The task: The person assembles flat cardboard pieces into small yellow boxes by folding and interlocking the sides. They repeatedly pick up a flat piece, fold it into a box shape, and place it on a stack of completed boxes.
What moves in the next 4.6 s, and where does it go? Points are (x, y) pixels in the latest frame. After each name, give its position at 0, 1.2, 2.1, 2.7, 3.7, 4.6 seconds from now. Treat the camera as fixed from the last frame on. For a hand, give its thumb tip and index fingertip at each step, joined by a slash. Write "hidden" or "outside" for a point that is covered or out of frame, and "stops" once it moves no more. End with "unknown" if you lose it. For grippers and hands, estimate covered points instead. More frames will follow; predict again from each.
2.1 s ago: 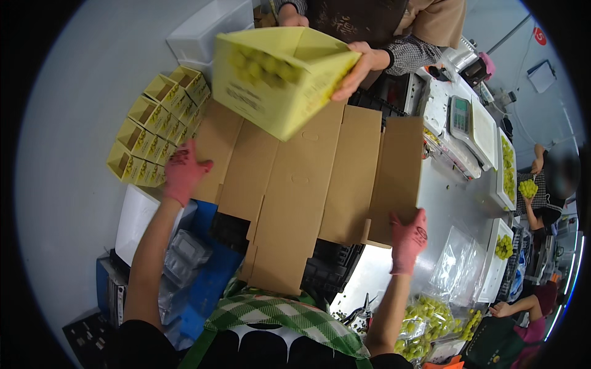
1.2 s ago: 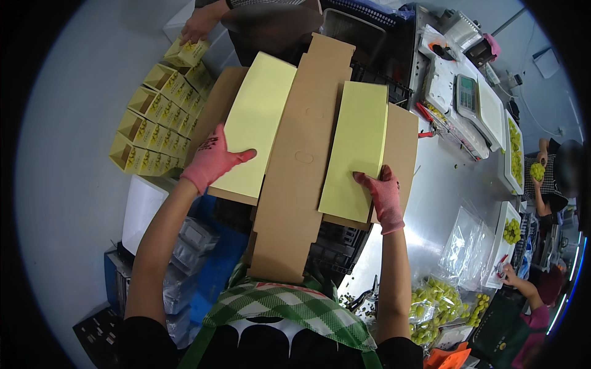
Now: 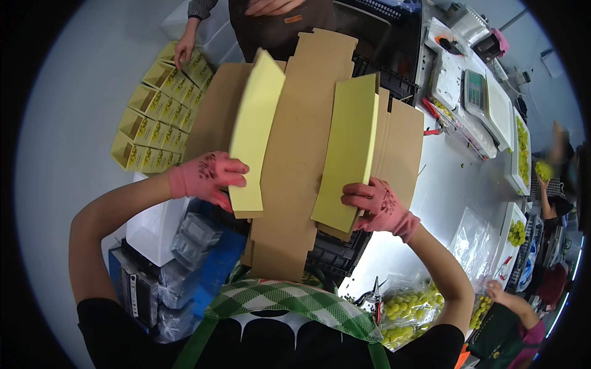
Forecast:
yellow cardboard box: (300, 152) (314, 139) (312, 119) (311, 128) (313, 133) (282, 109)
left hand: (229, 207)/(237, 186) (297, 188)/(291, 165) (301, 170)/(293, 133) (297, 214)/(308, 195) (305, 213)/(321, 196) (254, 145)/(268, 130)
right hand: (353, 228)/(345, 201) (321, 251)/(302, 237) (334, 182)/(326, 137) (317, 198)/(315, 180) (326, 209)/(343, 161) (288, 195)/(271, 179)

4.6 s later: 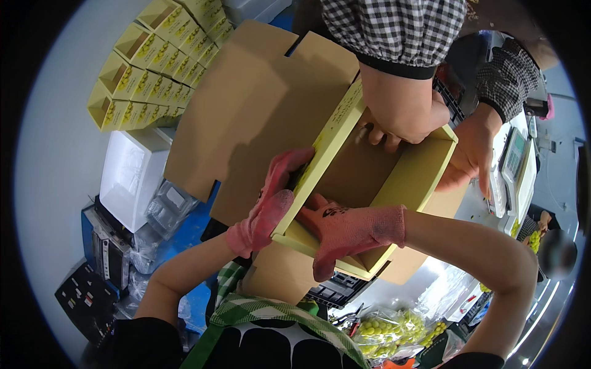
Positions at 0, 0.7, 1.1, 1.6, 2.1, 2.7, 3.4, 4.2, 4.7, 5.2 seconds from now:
yellow cardboard box: (360, 175) (373, 160) (346, 138) (316, 148) (308, 150) (80, 125) stops
yellow cardboard box: (277, 148) (277, 148) (277, 148) (277, 148) (277, 148) (277, 148) (342, 177) (327, 194) (331, 209) (328, 176)
left hand: (288, 195)/(305, 155) (310, 157)/(300, 122) (356, 304)/(389, 226) (334, 285)/(352, 234) (323, 275)/(349, 253) (347, 303)/(385, 264) (212, 134)/(189, 114) (195, 139)/(163, 118) (268, 193)/(263, 163) (254, 181)/(219, 151)
right hand: (320, 269)/(291, 219) (326, 257)/(305, 232) (339, 259)/(349, 239) (387, 266)/(386, 220) (430, 241)/(432, 209) (422, 256)/(413, 230) (412, 249)/(413, 248) (420, 262)/(436, 265) (431, 272)/(455, 259) (346, 229)/(363, 214)

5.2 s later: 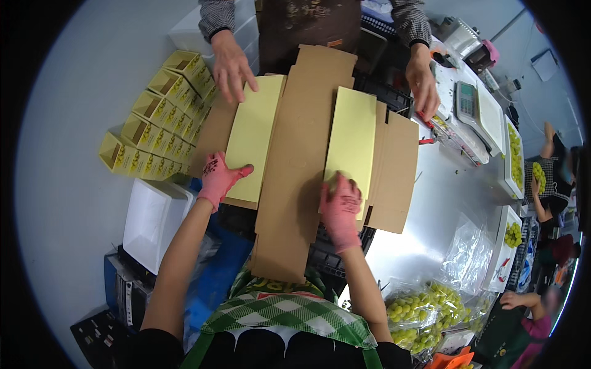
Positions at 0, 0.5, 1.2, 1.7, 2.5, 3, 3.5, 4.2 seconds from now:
yellow cardboard box: (300, 157) (297, 168) (291, 164) (301, 144) (307, 150) (311, 143) (309, 141) (311, 138)
left hand: (250, 171)/(225, 158) (245, 162)/(232, 134) (237, 219)/(264, 192) (294, 190)/(300, 162) (299, 199)/(275, 184) (291, 190)/(288, 175) (289, 170)/(280, 145) (316, 216)/(319, 196)
right hand: (322, 188)/(332, 174) (359, 184)/(372, 172) (339, 220)/(324, 198) (306, 193)/(325, 192) (326, 229)/(331, 207) (326, 199)/(332, 181) (317, 193)/(328, 161) (325, 199)/(323, 177)

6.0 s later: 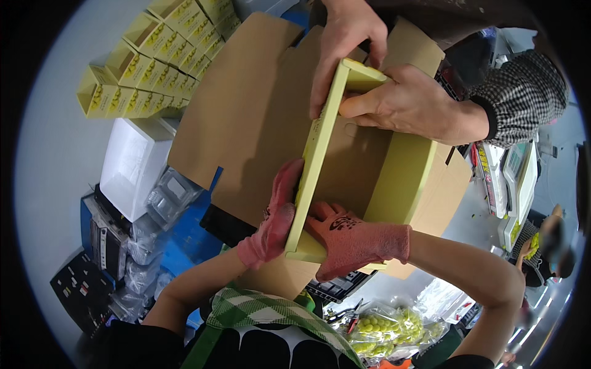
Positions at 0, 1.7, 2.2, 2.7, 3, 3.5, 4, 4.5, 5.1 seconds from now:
yellow cardboard box: (360, 166) (349, 109) (361, 108) (108, 60) stops
yellow cardboard box: (286, 152) (286, 152) (286, 152) (286, 152) (286, 152) (325, 136) (327, 136) (329, 136) (339, 141)
left hand: (290, 201)/(299, 166) (300, 173)/(311, 148) (313, 180)/(318, 154) (286, 168)/(278, 137) (206, 115)/(167, 92) (197, 117)/(181, 99) (282, 170)/(278, 148) (269, 152)/(238, 123) (316, 218)/(344, 189)
right hand: (323, 271)/(300, 219) (506, 258)/(538, 222) unknown

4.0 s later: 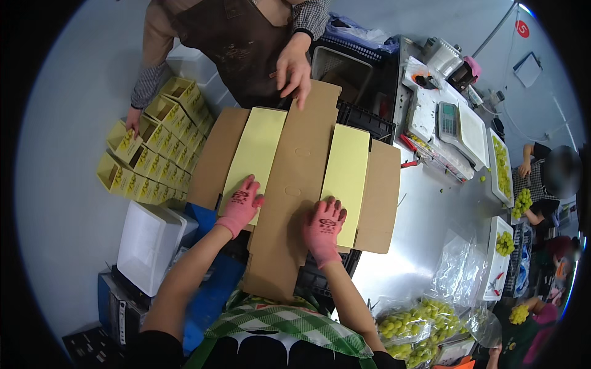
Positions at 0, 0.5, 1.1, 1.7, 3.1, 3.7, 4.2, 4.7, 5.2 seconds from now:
yellow cardboard box: (295, 184) (296, 184) (299, 181) (292, 181) (301, 165) (307, 160) (309, 160) (302, 174) (298, 175)
left hand: (260, 200)/(254, 186) (250, 190)/(228, 179) (282, 210)/(292, 185) (242, 243)/(251, 217) (299, 209)/(277, 201) (287, 180)/(277, 158) (281, 211)/(284, 192) (295, 241)/(314, 219) (281, 237)/(301, 227)
right hand: (313, 214)/(323, 203) (340, 207)/(350, 201) (314, 204)/(320, 185) (327, 248)/(329, 227) (315, 259)/(305, 245) (319, 189)/(339, 165) (322, 217)/(314, 200) (302, 224)/(330, 183) (306, 215)/(325, 187)

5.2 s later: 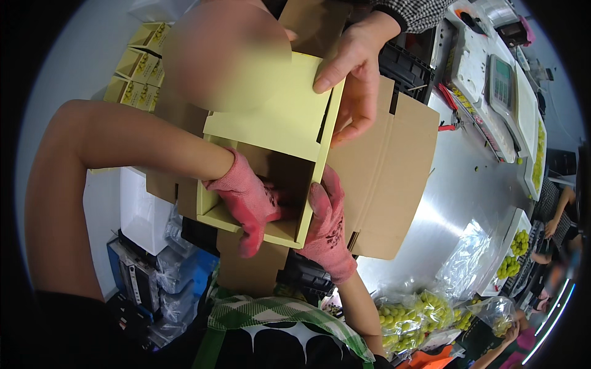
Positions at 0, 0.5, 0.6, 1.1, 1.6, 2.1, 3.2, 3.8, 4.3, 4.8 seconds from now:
yellow cardboard box: (272, 152) (244, 140) (244, 140) (258, 131) (270, 135) (284, 129) (280, 118) stops
flat cardboard box blank: (276, 199) (276, 199) (276, 199) (276, 199) (276, 199) (276, 199) (265, 187) (260, 196) (263, 194) (272, 167)
left hand: (245, 251)/(283, 215) (218, 215)/(220, 169) (197, 175)/(205, 142) (210, 162)/(234, 141) (219, 157)/(239, 135) (221, 122)/(252, 112) (169, 144)/(149, 133) (173, 145)/(157, 122) (175, 140)/(160, 117) (204, 164)/(202, 132)
right hand: (286, 209)/(312, 177) (262, 255)/(276, 185) (243, 243)/(242, 179) (255, 235)/(239, 187) (264, 215)/(249, 183) (350, 146)/(329, 142) (389, 228)/(415, 232) (382, 228)/(396, 218) (380, 230)/(397, 209) (329, 213)/(353, 185)

